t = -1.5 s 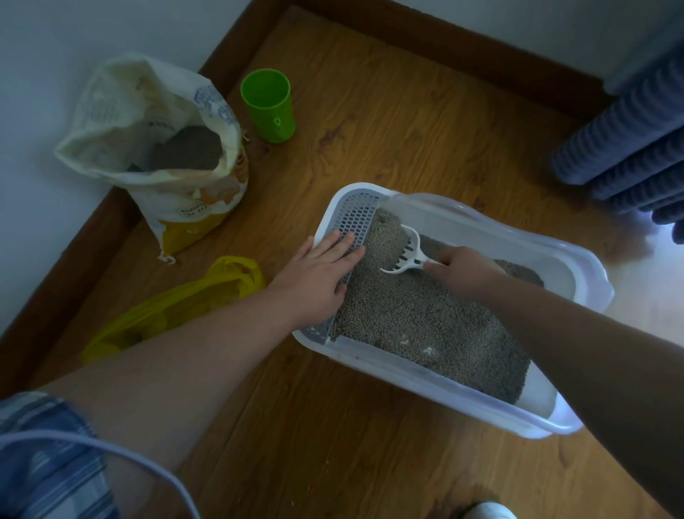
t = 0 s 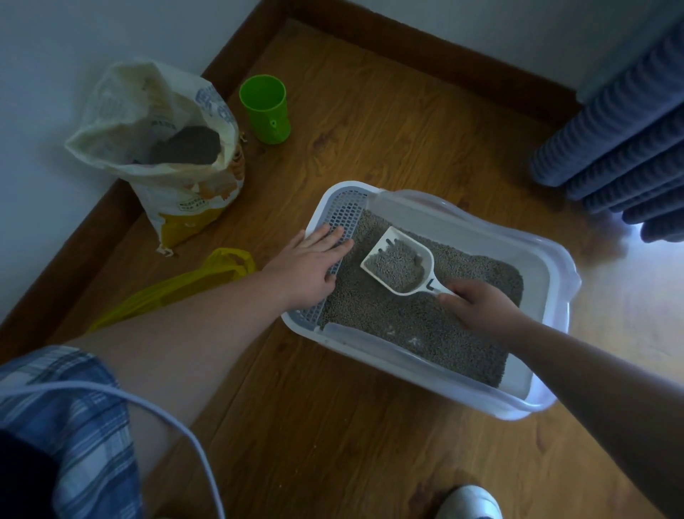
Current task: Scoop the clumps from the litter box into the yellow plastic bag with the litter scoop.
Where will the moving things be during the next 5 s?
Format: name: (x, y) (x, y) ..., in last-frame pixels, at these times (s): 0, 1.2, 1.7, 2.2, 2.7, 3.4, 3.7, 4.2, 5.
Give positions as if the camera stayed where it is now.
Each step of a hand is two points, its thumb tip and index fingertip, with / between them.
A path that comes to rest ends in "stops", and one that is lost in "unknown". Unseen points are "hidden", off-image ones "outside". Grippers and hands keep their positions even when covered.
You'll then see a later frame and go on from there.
white slotted litter scoop: (407, 266) (407, 264) (239, 261) (179, 312) (269, 249) (494, 312) (506, 322) (488, 318) (400, 293)
left hand: (334, 271)/(351, 232) (331, 268)/(345, 230) (158, 295)/(164, 249) (86, 344)/(87, 299) (217, 292)/(224, 249) (336, 281)/(345, 237) (336, 280)/(344, 238) (336, 281)/(344, 237) (328, 275)/(344, 237)
right hand: (437, 294)/(449, 312) (441, 295)/(449, 314) (278, 278)/(289, 284) (233, 312)/(204, 292) (297, 272)/(320, 287) (518, 310)/(561, 330) (530, 315)/(558, 320) (504, 318)/(538, 335) (407, 296)/(430, 315)

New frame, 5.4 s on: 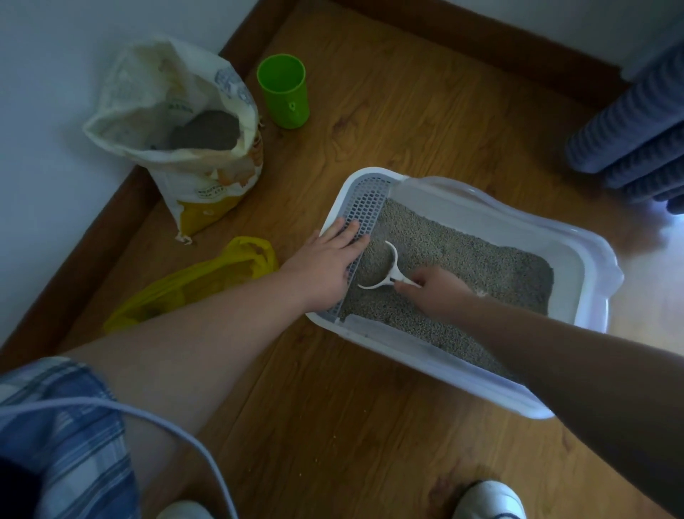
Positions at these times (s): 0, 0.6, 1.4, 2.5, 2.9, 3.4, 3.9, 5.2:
white slotted litter scoop: (389, 272) (432, 268) (545, 290) (546, 296) (550, 299) (547, 304) (425, 235) (510, 277)
left hand: (345, 264)/(367, 225) (353, 270)/(366, 227) (367, 261)/(377, 220) (365, 262)/(376, 220) (366, 263)/(376, 221) (365, 262)/(375, 219) (348, 257)/(366, 217) (346, 259)/(366, 219)
right hand: (395, 281)/(408, 298) (458, 297)/(472, 316) (584, 337)/(613, 372) (585, 343)/(611, 378) (594, 345)/(622, 376) (620, 327)/(606, 329) (486, 262)/(453, 224) (553, 263)/(565, 274)

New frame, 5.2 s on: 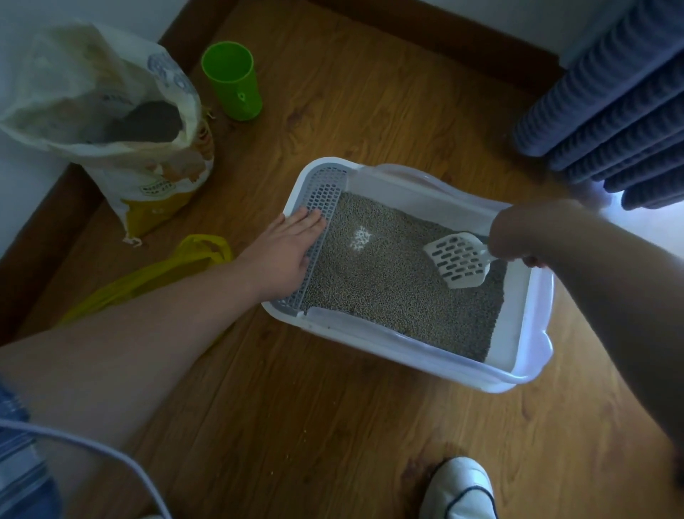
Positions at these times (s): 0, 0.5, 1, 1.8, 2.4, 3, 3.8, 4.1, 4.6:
white slotted litter scoop: (465, 259) (446, 249) (453, 308) (441, 315) (410, 316) (363, 298) (387, 279) (412, 268) (413, 264)
left hand: (305, 251)/(323, 209) (323, 259)/(320, 218) (320, 259)/(320, 219) (321, 258)/(319, 218) (321, 258)/(320, 218) (320, 252)/(321, 218) stops
right hand: (503, 243)/(514, 253) (475, 226)/(484, 224) (488, 275)/(500, 278) (476, 303)/(490, 323) (434, 319)/(447, 333) (381, 301)/(390, 314) (426, 293)/(423, 306) (450, 297)/(455, 313) (450, 294)/(456, 313)

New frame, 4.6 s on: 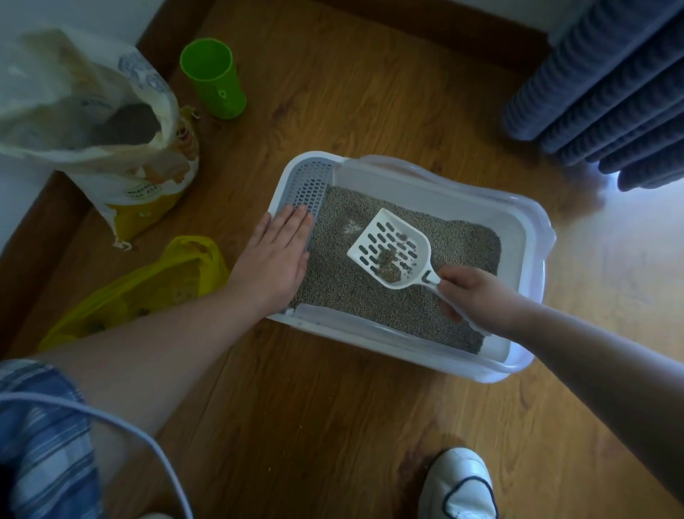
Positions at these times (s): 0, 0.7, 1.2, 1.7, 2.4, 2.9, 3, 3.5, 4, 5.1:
white slotted litter scoop: (401, 256) (238, 238) (141, 298) (196, 245) (438, 283) (363, 293) (348, 287) (331, 279) (392, 268) (409, 241)
left hand: (307, 248)/(306, 215) (180, 266)/(183, 225) (48, 328)/(40, 283) (134, 296)/(131, 248) (295, 261)/(295, 219) stops
right hand: (440, 285)/(445, 304) (286, 259)/(296, 282) (182, 302)/(189, 291) (237, 266)/(245, 279) (468, 289)/(487, 297) (377, 296)/(390, 301) (363, 290)/(377, 298) (342, 287)/(350, 291) (431, 288)/(429, 283) (444, 265)/(447, 267)

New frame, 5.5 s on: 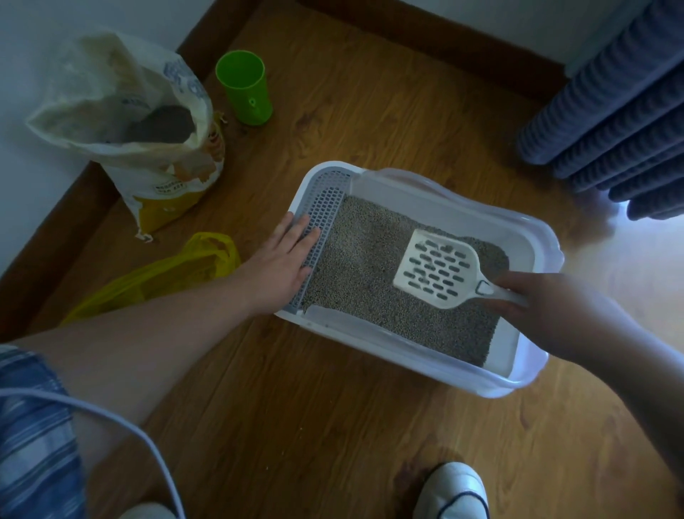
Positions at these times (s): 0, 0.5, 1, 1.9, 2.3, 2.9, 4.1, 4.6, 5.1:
white slotted litter scoop: (448, 273) (476, 289) (426, 276) (345, 244) (354, 254) (410, 254) (363, 225) (355, 226) (372, 243)
right hand: (483, 299)/(486, 298) (509, 299)/(527, 313) (455, 294)/(470, 312) (362, 250)/(369, 256) (367, 271)/(372, 276) (431, 295)/(440, 302) (387, 232)/(397, 240) (372, 232)/(379, 241) (397, 264)/(397, 257)

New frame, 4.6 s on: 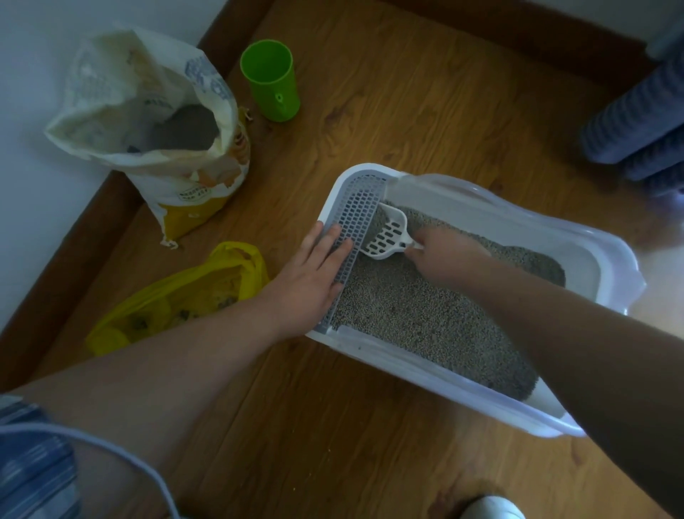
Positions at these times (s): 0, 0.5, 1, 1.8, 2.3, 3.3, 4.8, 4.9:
white slotted litter scoop: (390, 235) (409, 256) (489, 266) (465, 283) (449, 274) (191, 324) (448, 298) (451, 303)
left hand: (340, 281)/(344, 237) (340, 279)/(344, 233) (339, 279)/(343, 234) (339, 279)/(344, 234) (340, 279)/(346, 233) (123, 365)/(121, 313) (340, 301)/(352, 255) (344, 302)/(356, 256)
right hand: (409, 244)/(415, 252) (438, 281)/(437, 272) (515, 321)/(534, 339) (501, 325)/(512, 330) (480, 317)/(485, 330) (249, 335)/(209, 301) (496, 334)/(499, 334) (497, 338)/(501, 339)

